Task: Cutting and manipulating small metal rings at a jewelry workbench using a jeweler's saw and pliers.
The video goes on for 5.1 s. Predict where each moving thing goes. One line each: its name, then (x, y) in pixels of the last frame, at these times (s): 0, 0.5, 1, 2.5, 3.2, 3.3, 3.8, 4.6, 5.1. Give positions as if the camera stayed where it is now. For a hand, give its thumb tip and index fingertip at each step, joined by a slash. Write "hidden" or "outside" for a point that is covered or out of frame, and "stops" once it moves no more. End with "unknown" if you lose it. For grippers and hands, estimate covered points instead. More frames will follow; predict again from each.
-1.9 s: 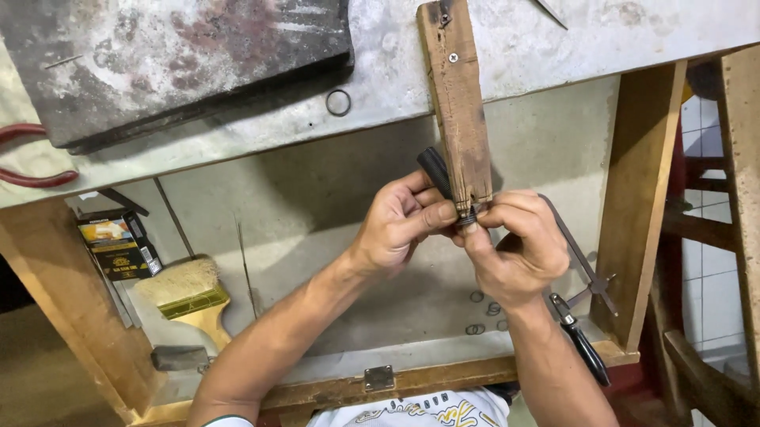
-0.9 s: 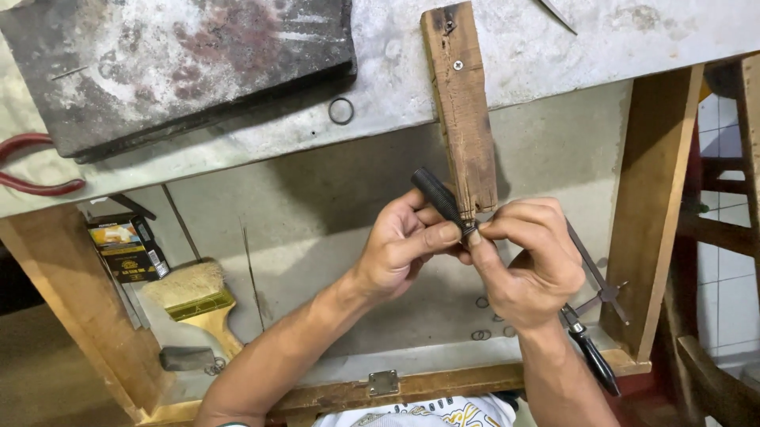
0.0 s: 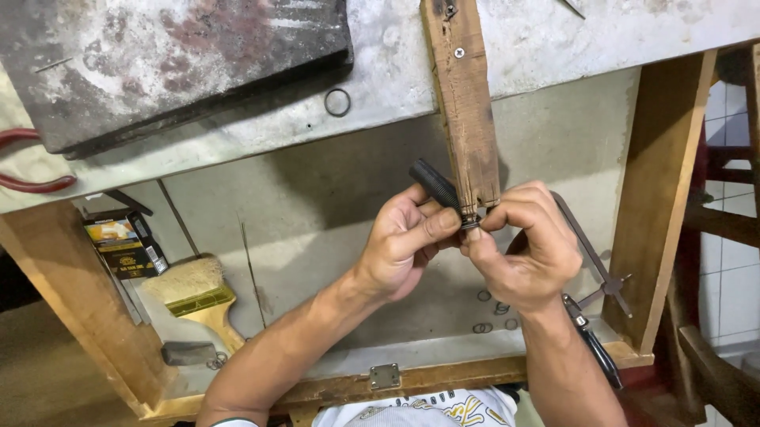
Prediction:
left hand: (458, 217)/(460, 195) (458, 211)/(467, 195) (458, 212)/(455, 178) (454, 229)/(448, 186) (455, 228)/(451, 188) (454, 228)/(450, 189) (455, 227)/(444, 193) (453, 240)/(463, 187) (453, 232)/(464, 182)
right hand: (474, 218)/(482, 226) (476, 218)/(487, 226) (474, 216)/(484, 219) (472, 239)/(492, 237) (475, 238)/(491, 241) (473, 238)/(490, 242) (473, 227)/(486, 236) (472, 227)/(487, 231) (470, 225)/(484, 229)

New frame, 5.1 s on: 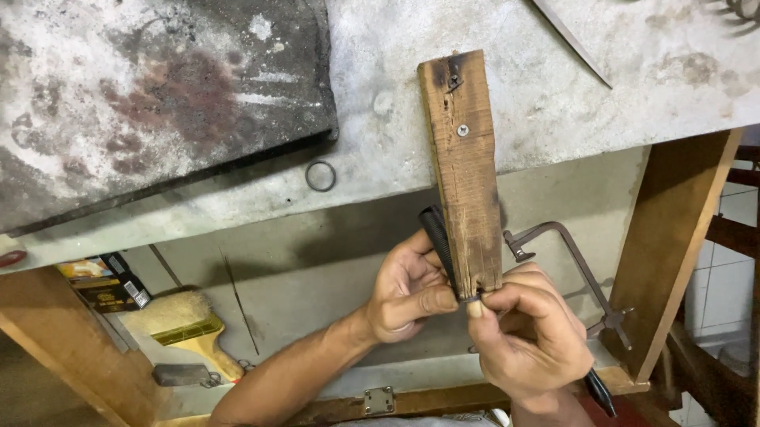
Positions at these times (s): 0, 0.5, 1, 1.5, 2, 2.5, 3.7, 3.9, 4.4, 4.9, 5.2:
long dark wire coil: (443, 247) (443, 237) (442, 247) (443, 244) (450, 245) (449, 258) (442, 259) stops
jeweler's saw with black handle: (603, 304) (603, 304) (598, 291) (535, 258) (542, 241) (563, 252) (491, 328) (467, 332) (470, 338) (485, 342) (484, 342)
left hand: (456, 299)/(469, 236) (464, 276)/(462, 219) (456, 293)/(473, 250) (459, 271)/(482, 252) (459, 272)/(483, 260) (464, 282)/(491, 276) (461, 302)/(488, 280) (462, 305)/(489, 296) (460, 298)/(483, 299) (459, 295)/(488, 293) (461, 301)/(490, 292)
right hand: (474, 296)/(489, 298) (481, 280)/(492, 287) (569, 372)/(583, 361) (500, 358)/(501, 327) (503, 320)/(504, 301) (514, 322)/(512, 304) (457, 336)/(477, 316) (460, 346)/(485, 333) (462, 357)/(475, 332) (469, 365)/(476, 335) (469, 363)/(480, 334)

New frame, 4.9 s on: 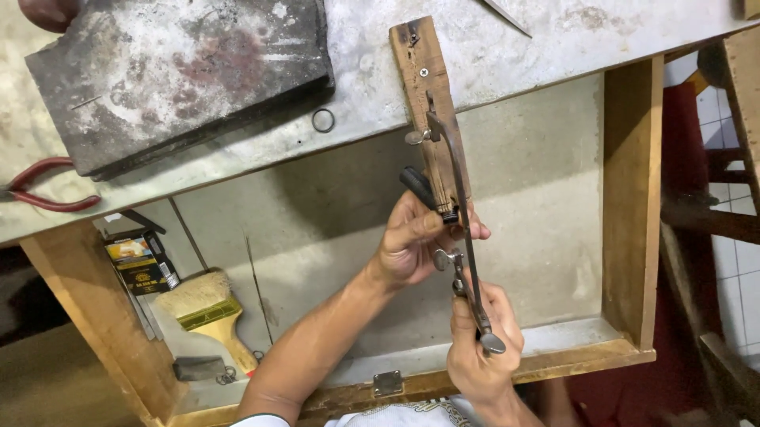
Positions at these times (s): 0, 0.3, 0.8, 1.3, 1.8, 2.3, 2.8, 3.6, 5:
jeweler's saw with black handle: (476, 287) (475, 285) (469, 271) (470, 283) (476, 306) (478, 306) (478, 301) (473, 288) (469, 292)
left hand: (439, 219)/(466, 220) (440, 220)/(466, 215) (438, 218)/(464, 213) (439, 213)/(462, 212) (443, 218)/(460, 208) stops
right hand: (461, 303)/(466, 276) (460, 299)/(467, 270) (460, 298)/(472, 264) (462, 307)/(474, 272) (461, 316)/(469, 288) (465, 324)/(471, 292) (466, 325)/(472, 292) (462, 313)/(467, 280) (461, 311)/(471, 278)

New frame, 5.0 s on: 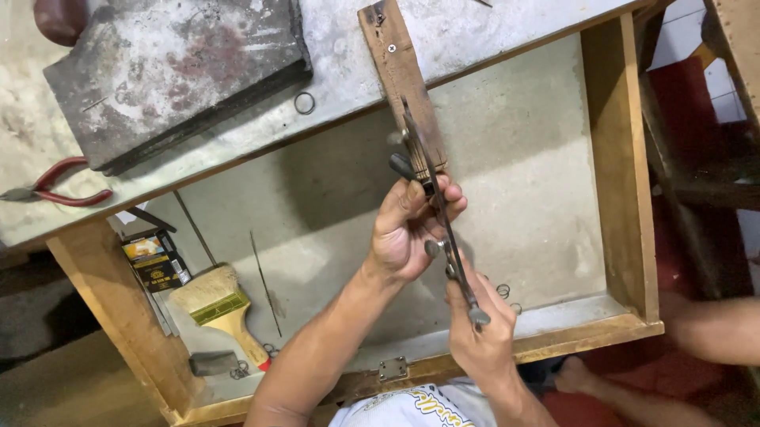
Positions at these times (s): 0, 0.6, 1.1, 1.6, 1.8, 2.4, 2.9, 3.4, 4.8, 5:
long dark wire coil: (407, 171) (407, 172) (408, 171) (408, 168) (409, 169) (410, 167) (410, 173) (418, 182) (428, 189) (428, 189)
jeweler's saw with black handle: (458, 263) (460, 261) (458, 241) (454, 233) (468, 269) (456, 230) (461, 251) (463, 280) (521, 298) (518, 299)
left hand: (419, 185)/(442, 180) (420, 186)/(442, 177) (421, 187)/(443, 182) (421, 186)/(443, 180) (420, 186)/(440, 181) (423, 187)/(447, 182) (422, 188)/(441, 179) (425, 211)/(456, 168) (443, 284)/(447, 267) (443, 281)/(444, 265)
right hand: (452, 283)/(459, 249) (455, 281)/(460, 249) (450, 270)/(454, 235) (449, 265)/(454, 230) (456, 289)/(461, 257) (450, 263)/(455, 229) (452, 271)/(457, 236) (457, 295)/(464, 263) (477, 317)/(480, 284) (477, 319)/(479, 287)

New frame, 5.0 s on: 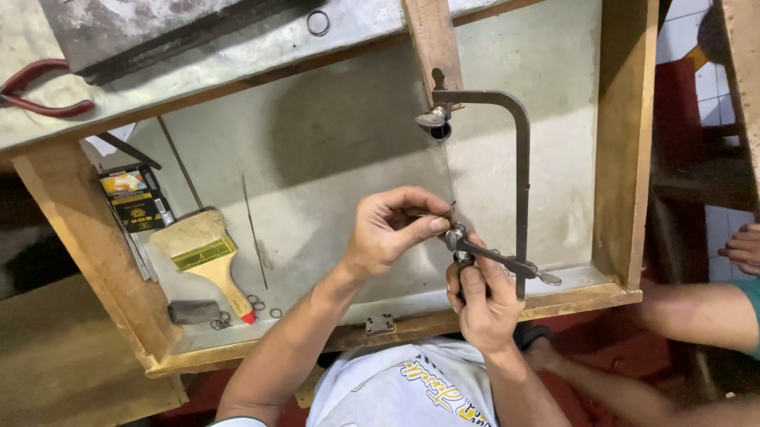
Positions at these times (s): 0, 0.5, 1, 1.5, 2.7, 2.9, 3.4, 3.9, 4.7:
jeweler's saw with black handle: (521, 237) (494, 255) (447, 269) (425, 287) (534, 228) (531, 230) (527, 197) stops
small coiled metal ring: (454, 218) (444, 216) (436, 214) (434, 214) (436, 208) (436, 215) (457, 229) (455, 202) (475, 208)
dark metal ring: (317, 23) (317, 23) (317, 23) (317, 23) (317, 23) (317, 23) (317, 23) (323, 24) (467, 216)
left hand: (443, 226)/(446, 210) (439, 225)/(431, 217) (434, 224)/(435, 225) (433, 220)/(432, 221) (434, 226)/(429, 215) (436, 232)/(429, 222) (452, 239)/(447, 226) (330, 52)/(314, 21) (463, 227)/(464, 213)
right hand: (469, 271)/(475, 240) (459, 270)/(463, 243) (457, 267)/(458, 250) (467, 254)/(455, 247) (592, 258)/(609, 230) (583, 263)/(602, 239) (476, 232)/(479, 204) (467, 198)/(463, 191) (479, 201)/(483, 200)

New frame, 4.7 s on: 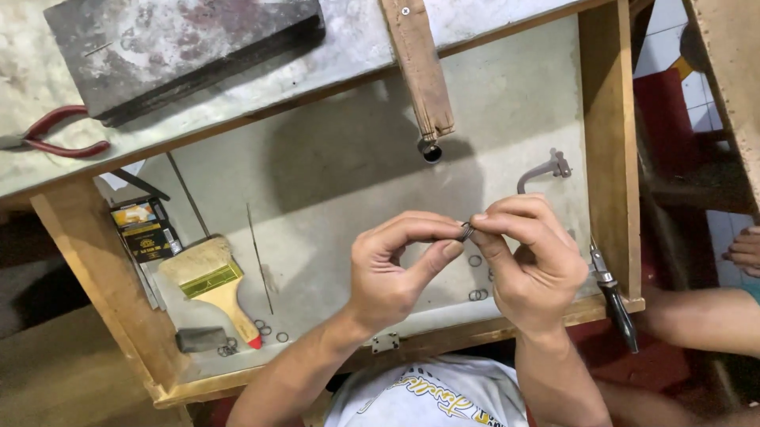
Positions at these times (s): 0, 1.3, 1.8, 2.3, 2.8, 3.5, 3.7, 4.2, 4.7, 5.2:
small coiled metal ring: (469, 227) (473, 263) (471, 265) (469, 268) (464, 261) (463, 252) (454, 262) (445, 273) (439, 278) (438, 276)
dark metal ring: (463, 234) (470, 268) (468, 271) (467, 273) (462, 265) (462, 256) (453, 266) (445, 277) (439, 282) (438, 280)
left hand: (459, 246)/(459, 233) (464, 274)/(467, 265) (460, 275)/(464, 268) (458, 276)/(461, 271) (453, 264)/(456, 261) (448, 255)/(455, 253) (442, 258)/(449, 260) (432, 271)/(441, 274) (428, 283)/(432, 280) (428, 279)/(434, 276)
right hand: (472, 220)/(476, 219) (465, 253)/(477, 248) (468, 247)/(474, 253) (464, 251)/(472, 256) (456, 252)/(471, 245) (454, 257)/(472, 236) (457, 252)/(472, 250) (458, 260)/(466, 267) (453, 265)/(456, 274) (451, 263)/(457, 268)

